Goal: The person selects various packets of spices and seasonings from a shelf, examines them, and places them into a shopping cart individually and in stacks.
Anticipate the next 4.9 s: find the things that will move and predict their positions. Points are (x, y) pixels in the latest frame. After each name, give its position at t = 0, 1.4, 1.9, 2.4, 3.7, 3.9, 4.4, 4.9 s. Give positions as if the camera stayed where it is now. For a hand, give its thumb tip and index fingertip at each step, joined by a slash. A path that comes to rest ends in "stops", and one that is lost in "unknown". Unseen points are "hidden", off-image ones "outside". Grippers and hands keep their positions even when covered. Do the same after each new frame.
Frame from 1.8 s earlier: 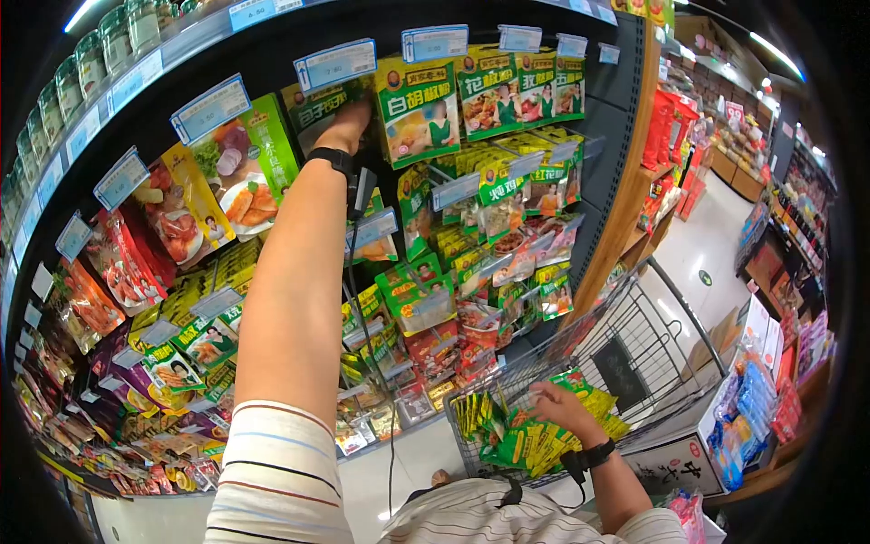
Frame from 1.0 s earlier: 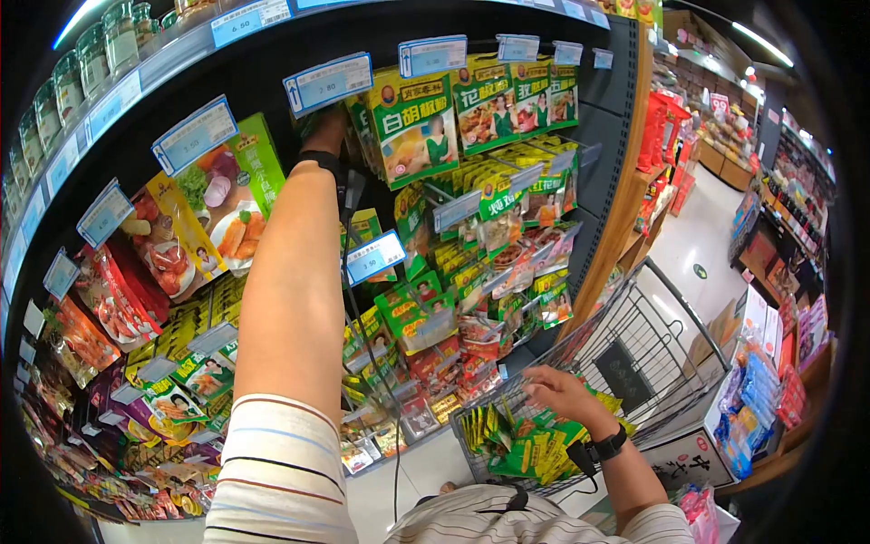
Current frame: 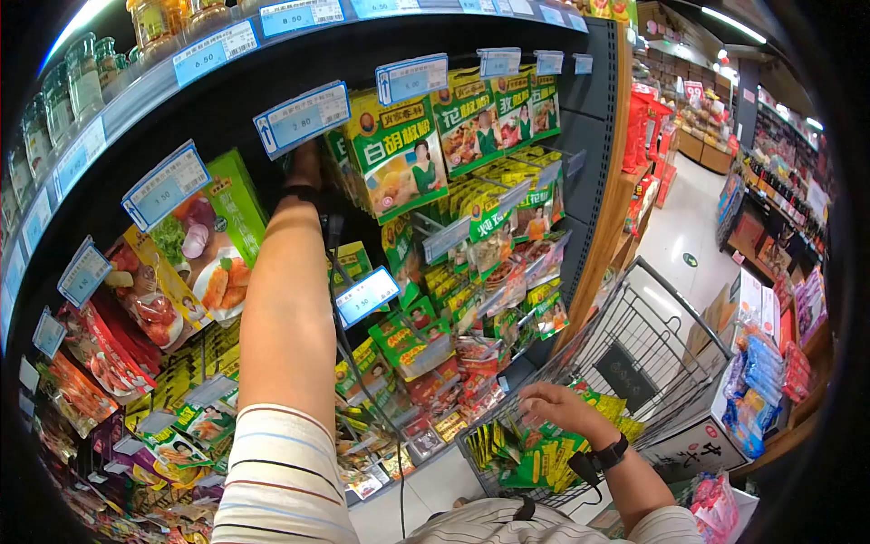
left hand: (315, 130)/(321, 121) (311, 120)/(302, 110) (311, 120)/(302, 110) (313, 117)/(305, 108) (331, 128)/(327, 132) (337, 129)/(343, 136) (347, 139)/(350, 133) (343, 135)/(355, 141)
right hand: (530, 404)/(520, 396) (516, 272)/(500, 264) (518, 254)/(502, 250) (521, 247)/(505, 242) (408, 173)/(425, 150) (406, 171)/(424, 148) (395, 173)/(414, 158) (383, 173)/(414, 138)

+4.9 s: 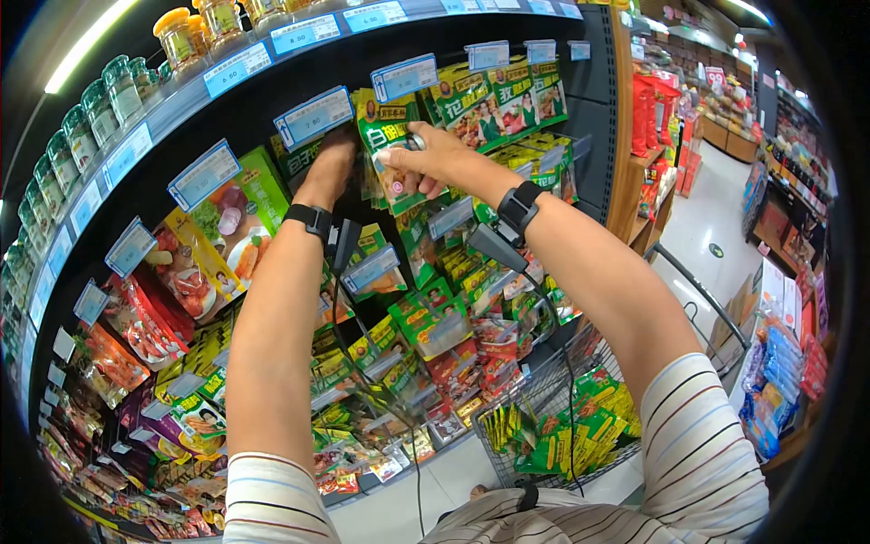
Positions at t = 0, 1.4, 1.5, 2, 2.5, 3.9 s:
stack of green and yellow white pepper packets: (393, 150) (418, 153) (426, 156) (492, 236) (574, 379) (545, 460)
left hand: (355, 130)/(367, 134) (378, 124)/(397, 122) (387, 129)/(406, 128) (439, 159)/(454, 141) (541, 335)/(555, 319) (534, 457)/(531, 454)
right hand: (385, 160)/(417, 129) (394, 148)/(426, 170) (396, 158)/(426, 176) (463, 236)/(459, 218) (571, 384)/(563, 358) (546, 467)/(545, 467)

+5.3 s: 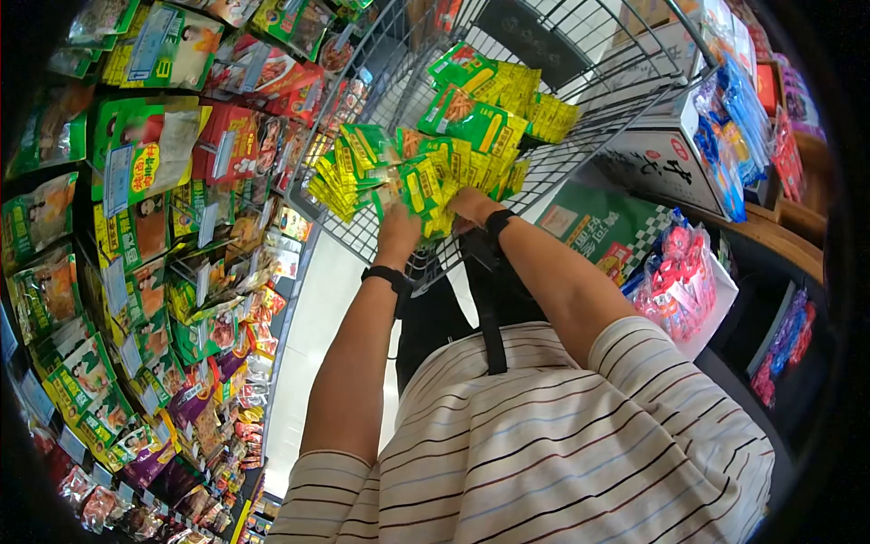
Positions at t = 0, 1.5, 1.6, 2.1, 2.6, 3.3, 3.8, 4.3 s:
left hand: (416, 217)/(404, 211) (376, 245)/(370, 232) (325, 258)/(322, 239) (223, 329)/(238, 311) unknown
right hand: (446, 205)/(447, 211) (413, 176)/(414, 170) (362, 169)/(374, 167) unknown

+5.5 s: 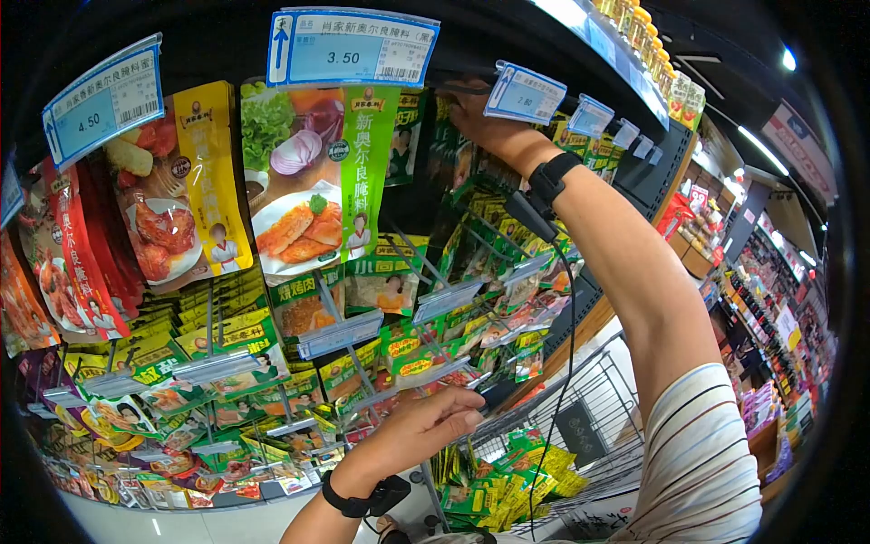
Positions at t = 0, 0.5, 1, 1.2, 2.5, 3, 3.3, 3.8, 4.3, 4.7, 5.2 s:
small bunch of green and yellow white pepper packets: (453, 155) (452, 154) (451, 154) (451, 154) (459, 157) (470, 166) (481, 177) (488, 190) (515, 203) (573, 239) (560, 394)
left hand: (475, 419)/(478, 404) (477, 420)/(479, 405) (478, 424)/(481, 411) (477, 424)/(480, 413) (474, 431)/(479, 421) (479, 438)/(482, 427) (496, 439)/(497, 430) (525, 447)/(524, 436) (546, 460)/(543, 449) (586, 410)/(571, 377) (584, 414)/(578, 391)
right hand: (454, 106)/(446, 88) (456, 103)/(452, 97) (450, 103)/(438, 96) (447, 105)/(440, 99) (457, 113)/(446, 87) (478, 120)/(467, 108) (509, 154)/(500, 140) (561, 178)/(544, 154) (596, 190)/(588, 172) (660, 238)/(660, 225) (613, 392)/(612, 386)

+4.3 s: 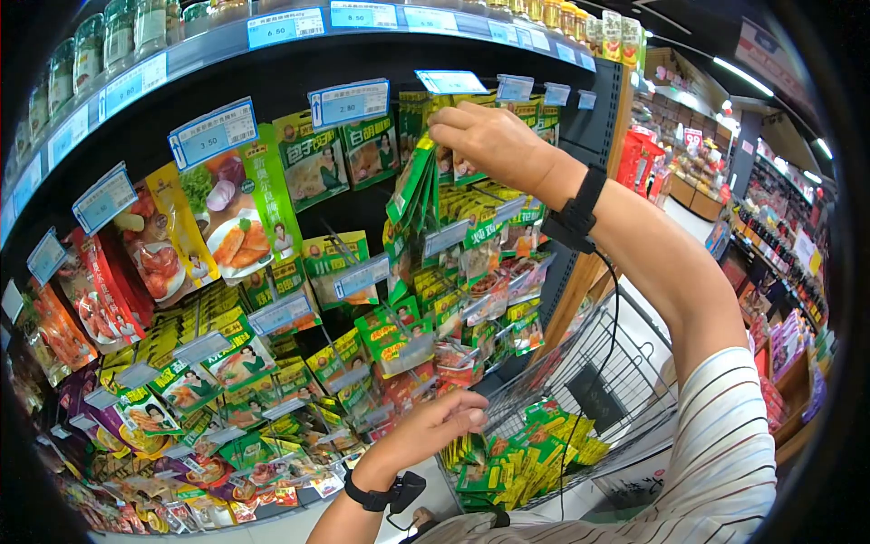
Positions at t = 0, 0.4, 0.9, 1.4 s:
small bunch of green and yellow white pepper packets: (416, 184) (472, 202) (532, 356) (530, 433)
left hand: (477, 413)/(483, 405) (445, 346)/(437, 318) (520, 366)/(512, 343) (522, 424)/(515, 423)
right hand: (461, 150)/(443, 137) (519, 171)/(505, 159) (548, 340)/(544, 334) (541, 407)/(534, 398)

